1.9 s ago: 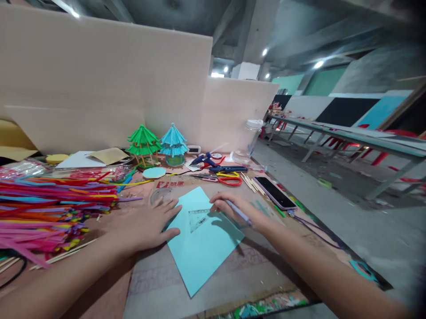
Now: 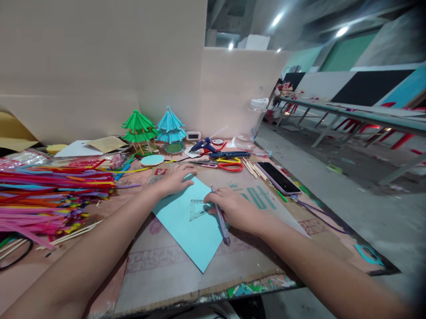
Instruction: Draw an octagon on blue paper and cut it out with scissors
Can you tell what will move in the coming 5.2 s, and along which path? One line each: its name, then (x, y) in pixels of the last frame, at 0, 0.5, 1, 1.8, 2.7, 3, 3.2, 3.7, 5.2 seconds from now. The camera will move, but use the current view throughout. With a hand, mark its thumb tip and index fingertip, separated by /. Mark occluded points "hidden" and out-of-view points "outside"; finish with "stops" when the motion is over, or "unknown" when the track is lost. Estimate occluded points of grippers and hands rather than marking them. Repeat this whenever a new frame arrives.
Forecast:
small clear triangle ruler: (197, 208) (198, 209) (198, 209) (199, 209) (198, 208) (198, 207) (198, 207) (195, 205) (191, 197)
purple pen: (221, 218) (223, 218) (226, 217) (226, 217) (225, 217) (226, 213) (225, 210) (222, 223) (216, 203)
left hand: (194, 182)/(196, 173) (196, 183)/(198, 175) (197, 184)/(198, 175) (198, 185)/(199, 177) (199, 187)/(200, 178) (196, 185)/(196, 178) (191, 185)/(191, 178) (182, 192)/(183, 183) unknown
right hand: (211, 209)/(205, 205) (212, 210)/(207, 205) (220, 210)/(209, 208) (218, 210)/(209, 207) (218, 211)/(209, 207) (218, 205)/(210, 204) (215, 202)/(210, 200) (206, 214)/(204, 213) (209, 200)/(202, 196)

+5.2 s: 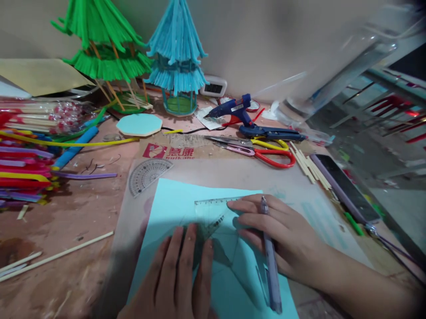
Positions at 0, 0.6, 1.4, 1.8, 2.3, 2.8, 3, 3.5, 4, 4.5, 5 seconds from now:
small clear triangle ruler: (210, 216) (218, 205) (211, 204) stops
purple pen: (270, 253) (266, 262) (264, 246) (261, 244) (260, 245) (260, 247) stops
right hand: (245, 232)/(236, 226) (243, 244)/(230, 237) (241, 233)/(234, 219) (238, 232)/(230, 217) stops

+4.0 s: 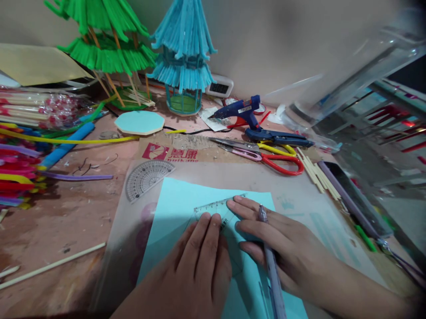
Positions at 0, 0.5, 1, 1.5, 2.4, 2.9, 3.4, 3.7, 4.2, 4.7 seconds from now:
purple pen: (270, 268) (270, 266) (272, 269) (295, 209) (257, 186) (258, 191) (259, 182) (260, 178) (260, 174) (259, 173)
left hand: (215, 272)/(223, 240) (220, 270)/(223, 240) (221, 268)/(224, 241) (220, 268)/(224, 240) (217, 263)/(222, 239) (218, 265)/(222, 240) (215, 263)/(222, 239) (214, 262)/(223, 240) (214, 265)/(223, 241) (214, 267)/(224, 240)
right hand: (246, 245)/(237, 231) (246, 245)/(238, 231) (245, 244)/(238, 233) (219, 202)/(217, 205) (190, 199)/(215, 202) (194, 197)/(217, 202) (205, 193)/(225, 197) (214, 193)/(232, 193) (219, 191)/(237, 191) (219, 191)/(236, 192)

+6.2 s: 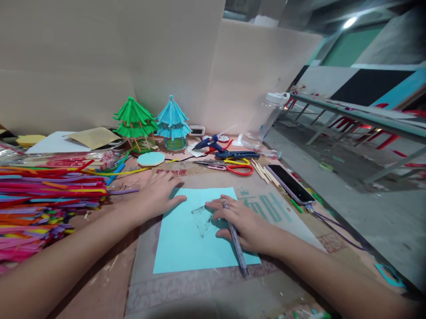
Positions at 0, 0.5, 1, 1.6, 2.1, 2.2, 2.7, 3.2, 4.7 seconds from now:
light blue paper sheet: (203, 229) (203, 232) (209, 239) stops
small clear triangle ruler: (202, 218) (203, 228) (206, 211) stops
purple pen: (236, 242) (241, 246) (243, 227) (241, 228) (241, 227) stops
left hand: (185, 196)/(183, 185) (185, 198)/(182, 190) (183, 209)/(184, 207) (196, 234)/(210, 221) (201, 231)/(211, 219) (202, 233)/(211, 220) (203, 229)/(211, 219) (202, 230)/(211, 219) (206, 236)/(209, 223)
right hand: (217, 235)/(214, 223) (221, 237)/(216, 228) (228, 208)/(222, 212) (228, 210)/(222, 213) (231, 215)/(222, 216) stops

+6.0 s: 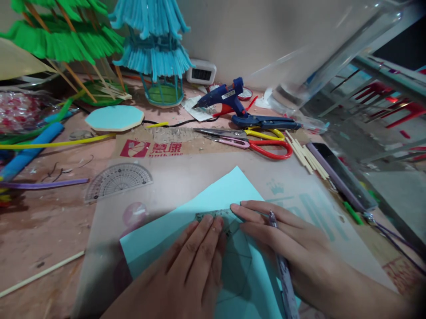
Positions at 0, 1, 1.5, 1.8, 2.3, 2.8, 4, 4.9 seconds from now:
purple pen: (282, 268) (281, 268) (282, 269) (283, 270) (292, 218) (271, 208) (283, 200) (283, 180)
left hand: (208, 283)/(220, 246) (208, 278)/(221, 242) (210, 274)/(221, 239) (210, 281)/(224, 245) (215, 274)/(227, 237) (209, 273)/(225, 238) (213, 270)/(226, 237) (205, 275)/(225, 241)
right hand: (264, 236)/(240, 230) (265, 236)/(240, 230) (268, 234)/(240, 229) (260, 236)/(239, 231) (215, 213)/(229, 209) (203, 206)/(222, 209) (224, 201)/(238, 204) (227, 194)/(249, 195)

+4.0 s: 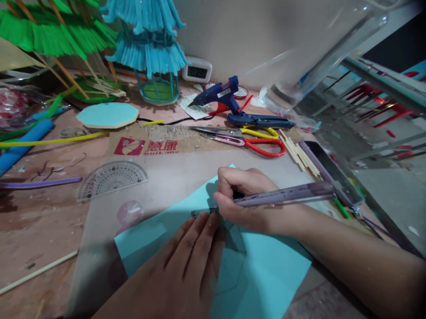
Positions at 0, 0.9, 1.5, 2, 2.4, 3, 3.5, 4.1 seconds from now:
small clear triangle ruler: (210, 219) (211, 218) (234, 221) (230, 230) (227, 229) (217, 231) (206, 241) (200, 244)
purple pen: (276, 196) (276, 177) (288, 116) (192, 130) (80, 124) (112, 122) (227, 250) (215, 264)
left hand: (209, 265)/(221, 233) (201, 270)/(220, 237) (222, 268)/(223, 239) (226, 282)/(221, 239) (222, 281)/(219, 236) (222, 302)/(219, 245) (216, 295)/(214, 249) (219, 297)/(216, 242)
right hand: (219, 198)/(233, 201) (222, 191)/(243, 192) (277, 120)/(266, 126) (200, 138)/(181, 134) (94, 134)/(78, 125) (110, 146)/(91, 130) (227, 216)/(212, 216) (209, 219)/(199, 220)

